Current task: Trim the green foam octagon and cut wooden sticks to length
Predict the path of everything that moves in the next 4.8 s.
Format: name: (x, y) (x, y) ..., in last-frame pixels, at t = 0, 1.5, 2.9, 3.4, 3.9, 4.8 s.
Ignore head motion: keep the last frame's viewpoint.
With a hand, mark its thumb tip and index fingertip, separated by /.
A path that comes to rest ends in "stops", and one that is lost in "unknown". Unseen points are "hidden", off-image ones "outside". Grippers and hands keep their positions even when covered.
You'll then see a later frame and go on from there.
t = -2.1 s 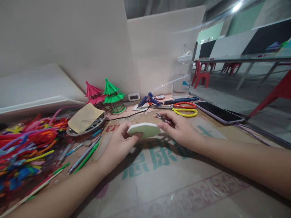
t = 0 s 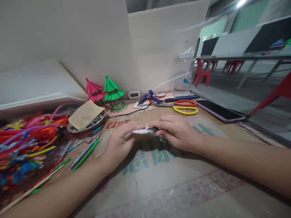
pink utility knife: (155, 129) (158, 122) (157, 123) (157, 124) (157, 123) (164, 124)
left hand: (137, 134)/(146, 128) (136, 128)/(137, 128) (137, 129)/(139, 128) (137, 130)/(139, 129) (137, 130)/(139, 128) (142, 129)/(140, 126)
right hand: (157, 132)/(148, 126) (158, 125)/(152, 120) (159, 125)/(152, 121) (158, 126)/(152, 123) (158, 125)/(152, 123) (159, 126)/(156, 125)

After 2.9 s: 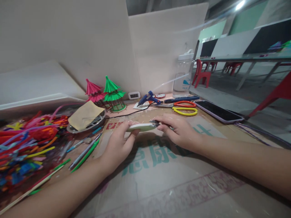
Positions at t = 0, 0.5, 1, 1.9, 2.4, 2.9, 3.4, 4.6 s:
green foam octagon: (142, 127) (142, 128) (142, 128) (143, 131) (143, 131) (144, 131) (139, 127) (122, 118)
pink utility knife: (157, 124) (157, 125) (157, 124) (164, 126) (156, 124) (156, 125) (163, 116) (160, 106)
left hand: (137, 130)/(139, 129) (137, 131)/(139, 130) (137, 130)/(138, 129) (142, 130)/(140, 127) (141, 133)/(139, 132) (141, 135)/(138, 135) (139, 126)/(134, 122) (121, 113)/(122, 112)
right hand: (158, 126)/(152, 122) (157, 127)/(152, 124) (158, 126)/(152, 124) (159, 127)/(156, 125) (158, 128)/(150, 120) (158, 127)/(150, 122) (157, 119)/(156, 119) (156, 109)/(154, 109)

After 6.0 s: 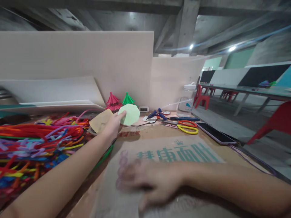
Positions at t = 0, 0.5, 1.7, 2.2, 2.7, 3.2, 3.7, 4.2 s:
green foam octagon: (129, 114) (112, 94) (138, 130) (162, 132) (171, 124) (170, 124) (168, 132) (161, 136)
pink utility knife: (170, 125) (167, 124) (83, 167) stops
tan sandpaper sheet: (101, 121) (101, 121) (107, 121) (114, 106) (152, 153) (154, 154) (153, 154) (159, 155)
left hand: (128, 111)/(130, 111) (107, 90)/(112, 89) (107, 113)/(104, 112) (112, 105)/(109, 105) (154, 135)/(153, 133) (156, 135)/(150, 143) (148, 158)/(155, 143) (156, 157)/(155, 147)

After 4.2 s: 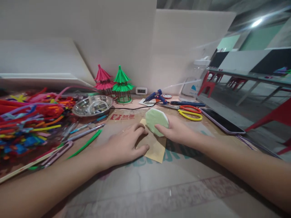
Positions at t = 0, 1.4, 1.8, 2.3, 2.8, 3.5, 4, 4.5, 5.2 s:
green foam octagon: (157, 122) (158, 115) (152, 122) (159, 117) (160, 124) (159, 130) (157, 117) (151, 121) (157, 123)
tan sandpaper sheet: (153, 144) (155, 148) (154, 151) (156, 148) (156, 149) (155, 149) (154, 151) (154, 151) (158, 149)
left hand: (149, 147)/(149, 135) (149, 141)/(147, 137) (148, 137)/(147, 130) (146, 142)/(148, 136) (146, 145)/(146, 141) (147, 145)/(146, 141) (146, 136)/(146, 135) (141, 125)/(140, 133) (148, 148)/(147, 142)
right hand: (157, 127)/(154, 126) (160, 112)/(159, 116) (155, 120)/(152, 125) (157, 121)/(156, 109) (159, 131)/(153, 112) (158, 136)/(152, 118) (158, 120)/(156, 121) (155, 127)/(154, 126) (156, 126)/(153, 109)

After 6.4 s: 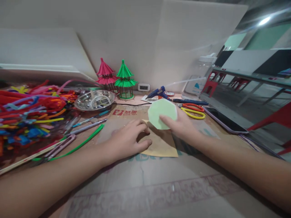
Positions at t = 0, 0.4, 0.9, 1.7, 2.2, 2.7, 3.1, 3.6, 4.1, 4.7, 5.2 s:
green foam octagon: (162, 114) (160, 117) (160, 117) (160, 116) (158, 116) (165, 110) (166, 110) (164, 114) (158, 116) (159, 115) (175, 122)
left hand: (151, 140)/(149, 135) (151, 134)/(150, 130) (146, 123)/(146, 129) (148, 140)/(149, 137) (149, 140)/(149, 136) (148, 139)/(149, 135) (159, 151)/(159, 155) (146, 138)/(151, 133) (151, 142)/(150, 135) stops
right hand: (158, 116)/(157, 107) (161, 114)/(158, 117) (159, 120)/(156, 122) (161, 122)/(157, 119) (160, 125)/(158, 123) (162, 114)/(161, 113) (163, 112)/(164, 113) (164, 114)/(160, 112) (158, 123)/(155, 107) (158, 124)/(155, 120) (169, 131)/(167, 129)

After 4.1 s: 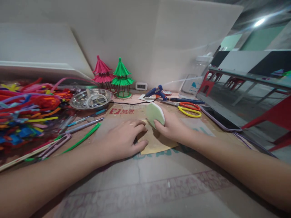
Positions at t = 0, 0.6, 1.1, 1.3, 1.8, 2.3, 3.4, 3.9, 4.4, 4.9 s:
green foam octagon: (156, 115) (156, 114) (171, 121) (160, 117) (166, 108) (158, 118) (154, 120) (156, 119) (153, 120) (165, 117)
tan sandpaper sheet: (157, 139) (157, 139) (157, 137) (157, 138) (152, 144) (152, 144) (152, 144) (152, 144) (152, 144) (155, 141)
left hand: (148, 141)/(147, 134) (147, 141)/(147, 134) (147, 142)/(147, 134) (147, 141)/(148, 134) (146, 134)/(148, 129) (147, 131)/(144, 133) (143, 125)/(145, 130) (146, 133)/(140, 133) (145, 133)/(143, 136) (147, 142)/(149, 132)
right hand: (155, 122)/(152, 106) (156, 123)/(153, 119) (166, 130)/(164, 127) (160, 126)/(157, 123) (167, 115)/(167, 120) (158, 130)/(161, 138) (159, 126)/(153, 132) (156, 128)/(154, 128) (158, 126)/(155, 124) (167, 116)/(163, 104)

